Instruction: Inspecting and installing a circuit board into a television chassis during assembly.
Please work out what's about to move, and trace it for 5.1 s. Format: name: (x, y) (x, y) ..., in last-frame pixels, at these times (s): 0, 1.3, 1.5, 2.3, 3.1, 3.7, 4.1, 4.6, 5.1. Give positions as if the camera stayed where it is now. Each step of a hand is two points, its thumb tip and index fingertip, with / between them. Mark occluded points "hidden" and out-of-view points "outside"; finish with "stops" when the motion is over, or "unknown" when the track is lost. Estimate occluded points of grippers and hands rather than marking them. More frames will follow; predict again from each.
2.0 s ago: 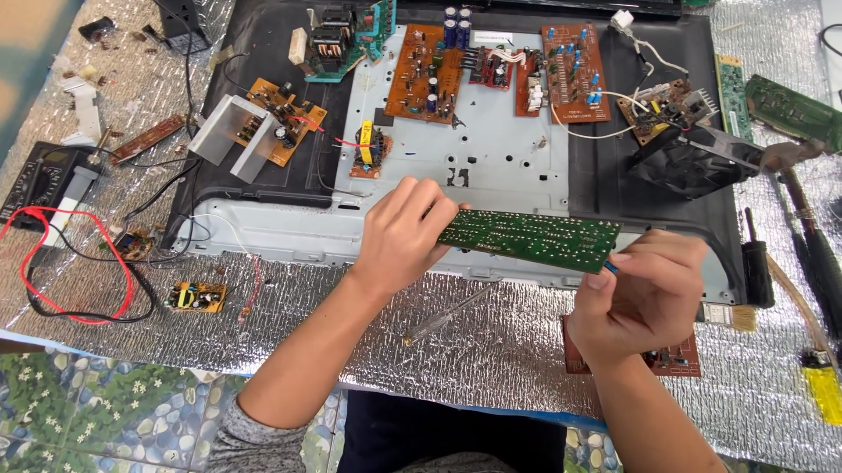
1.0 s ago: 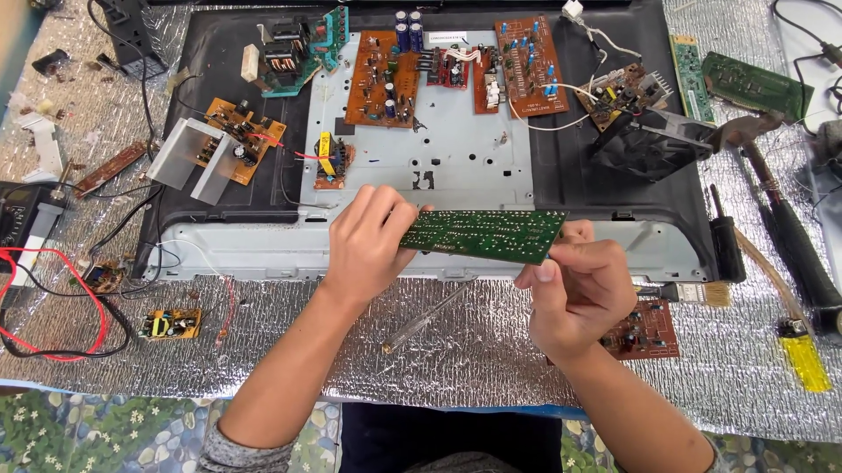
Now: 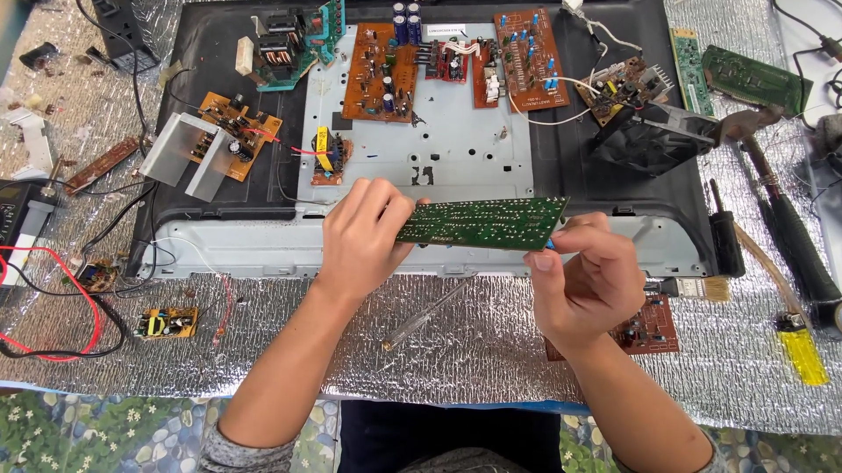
long circuit board with green solder side and brown component side: (479, 223) (480, 228) (480, 227) (483, 228) (487, 227) (503, 222) (482, 274) (432, 319) (432, 319)
small blue capacitor: (550, 244) (555, 251) (556, 251) (561, 252) hidden hidden hidden (481, 334) (473, 327)
left hand: (417, 198)/(404, 218) (420, 200)/(407, 218) (420, 198)/(407, 220) (409, 203)/(405, 219) (410, 209)/(408, 225) (451, 242)/(433, 213) (473, 355)/(469, 229) (453, 369)/(467, 260) (447, 356)/(470, 276)
right hand: (536, 250)/(549, 244) (548, 253)/(554, 252) (552, 254)/(558, 253) (553, 254)/(563, 254) (564, 255)/(574, 256) (584, 247)/(597, 246) (568, 261)/(571, 259) (480, 342)/(491, 324) (473, 335)/(483, 315)

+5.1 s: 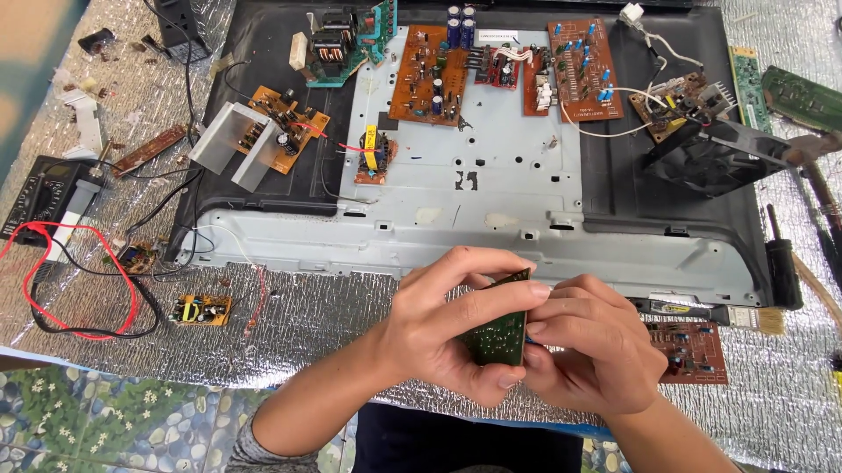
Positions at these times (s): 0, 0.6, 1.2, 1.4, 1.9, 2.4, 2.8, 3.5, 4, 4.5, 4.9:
small blue capacitor: (530, 340) (525, 339) (520, 337) (512, 327) (515, 325) (518, 324) (516, 322) (534, 314) (536, 326) (535, 329) (529, 323)
left hand: (516, 369)/(538, 286) (517, 379)/(543, 291) (506, 375)/(521, 284) (501, 367)/(518, 275) (504, 370)/(523, 278) (507, 363)/(527, 272) (505, 364)/(524, 273) (533, 365)/(517, 276) (529, 371)/(521, 284) stops
right hand: (532, 348)/(541, 328) (538, 354)/(541, 333) (532, 353)/(526, 322) (518, 332)/(528, 316) (521, 332)/(525, 315) (522, 331)/(529, 312) (525, 332)/(524, 310) (547, 322)/(539, 306) (545, 330)/(540, 315) (540, 336)/(543, 314) (540, 331)/(535, 318)

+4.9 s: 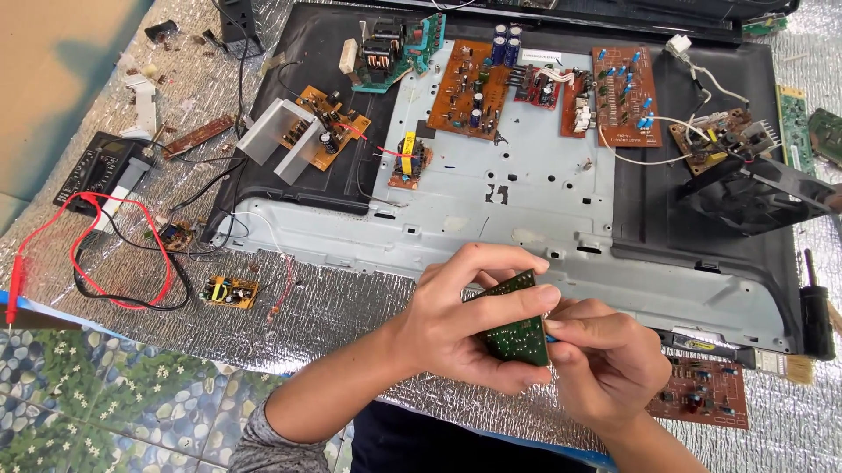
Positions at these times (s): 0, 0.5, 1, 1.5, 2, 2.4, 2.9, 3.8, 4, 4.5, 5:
long circuit board with green solder side and brown component side: (513, 331) (512, 330) (524, 337) (518, 338) (516, 344) (522, 343) (519, 343) (516, 345) (512, 344) (523, 354) (527, 363)
small blue capacitor: (550, 338) (555, 338) (560, 345) (559, 351) hidden hidden hidden (559, 356) (556, 356) hidden hidden
left hand: (543, 384)/(552, 293) (538, 373)/(548, 287) (544, 373)/(566, 297) (543, 381)/(550, 300) (545, 394)/(554, 307) (551, 391)/(557, 304) (550, 392)/(554, 306) (543, 394)/(554, 310) (539, 392)/(547, 308) (546, 402)/(561, 321) (551, 420)/(568, 336)
right hand: (560, 347)/(556, 333) (563, 345)/(561, 325) (560, 354)/(566, 347) (565, 363)/(557, 352) (569, 371)/(566, 347) (577, 358)/(561, 345) (585, 366)/(565, 345) (567, 364)/(557, 347) (564, 363)/(552, 347) (567, 371)/(564, 356) (583, 380)/(566, 370)

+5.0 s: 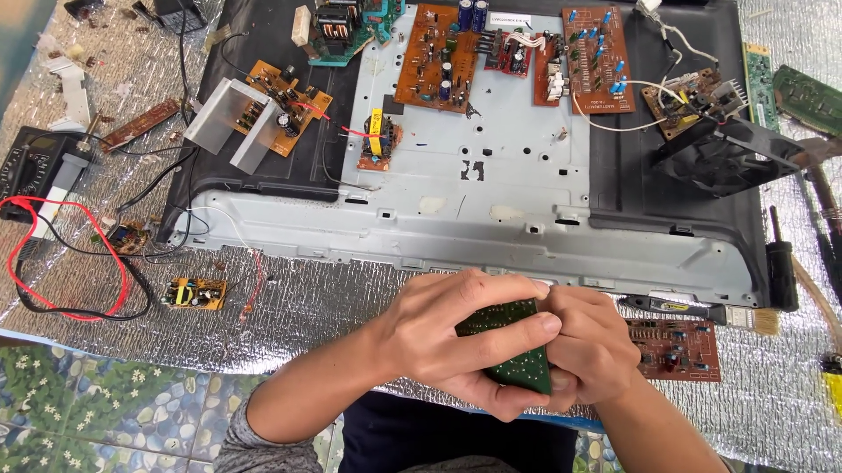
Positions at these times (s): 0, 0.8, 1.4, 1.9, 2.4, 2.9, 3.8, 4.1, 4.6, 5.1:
long circuit board with green solder side and brown component side: (510, 352) (495, 335) (472, 362) (451, 366) (458, 360) (463, 369) (465, 368) (466, 368) (470, 368) (459, 341)
small blue capacitor: hidden (540, 348) (492, 371) (468, 362) (476, 350) (482, 359) (483, 358) (483, 357) (485, 358) (614, 341)
left hand: (537, 408)/(550, 322) (527, 386)/(534, 307) (493, 419)/(513, 329) (480, 406)/(486, 322) (486, 401)/(494, 314) (492, 397)/(502, 326) (492, 397)/(503, 326) (495, 398)/(505, 326) (496, 399)/(508, 327) (487, 399)/(490, 311)
right hand: (566, 360)/(549, 351) (547, 359)/(534, 322) (493, 391)/(496, 351) (479, 385)/(484, 355) (488, 373)/(485, 337) (488, 374)/(492, 354) (494, 366)/(492, 350) (497, 365)/(493, 351) (495, 368)/(494, 354) (612, 349)/(606, 331)

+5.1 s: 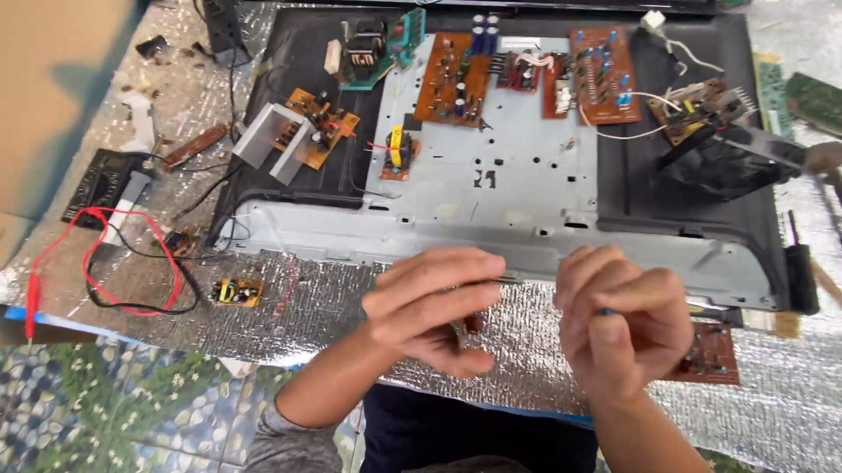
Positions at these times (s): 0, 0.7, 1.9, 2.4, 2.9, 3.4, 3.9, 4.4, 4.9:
long circuit board with green solder side and brown component side: (468, 315) (479, 299) (442, 286) (443, 305) (541, 222) (556, 206) (538, 221) (536, 223) (506, 236)
small blue capacitor: (605, 313) (636, 244) hidden hidden hidden hidden hidden hidden hidden
left hand: (493, 366)/(495, 288) (494, 351)/(502, 275) (476, 331)/(486, 262) (401, 287)/(464, 220) (452, 203)/(491, 170) (509, 224)/(517, 196) (512, 235)/(507, 226) (510, 234)/(502, 232) (470, 205)/(477, 193)
right hand: (603, 319)/(599, 305) (661, 246)/(613, 250) unknown

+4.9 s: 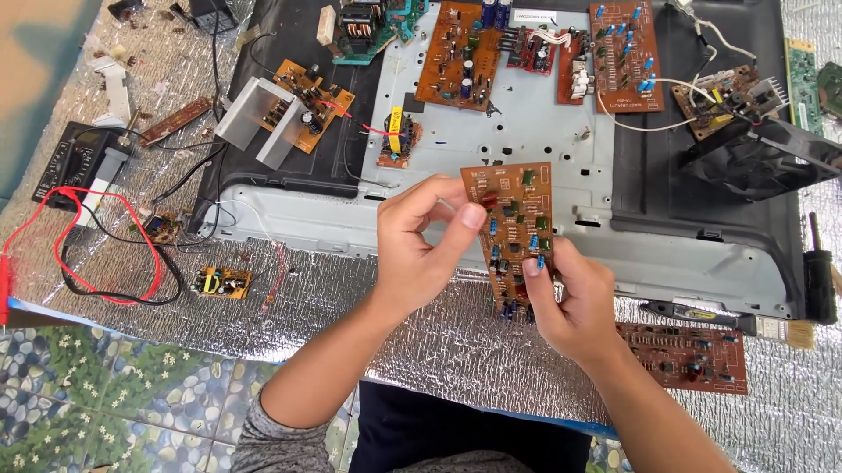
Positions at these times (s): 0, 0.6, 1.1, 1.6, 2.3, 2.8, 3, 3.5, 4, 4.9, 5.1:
long circuit board with green solder side and brown component side: (516, 239) (514, 241) (505, 244) (511, 240) (513, 240) (511, 237) (511, 237) (502, 242) (501, 247) (502, 246) (503, 255)
left hand: (479, 207)/(488, 192) (486, 212)/(478, 213) (477, 205)/(456, 229) (479, 209)/(469, 223) (478, 206)/(472, 218) (468, 208)/(453, 162) (458, 220)/(453, 202) (480, 208)/(484, 210) (476, 205)/(478, 213) (483, 200)/(486, 200) (438, 177)/(447, 150)
right hand: (536, 259)/(527, 276) (531, 257)/(533, 289) (522, 261)/(524, 291) (531, 259)/(522, 281) (533, 259)/(524, 280) (528, 258)/(519, 275) (528, 259)/(518, 279) (515, 263)/(506, 268) (510, 277)/(515, 293) (521, 269)/(517, 285) (523, 270)/(516, 294)

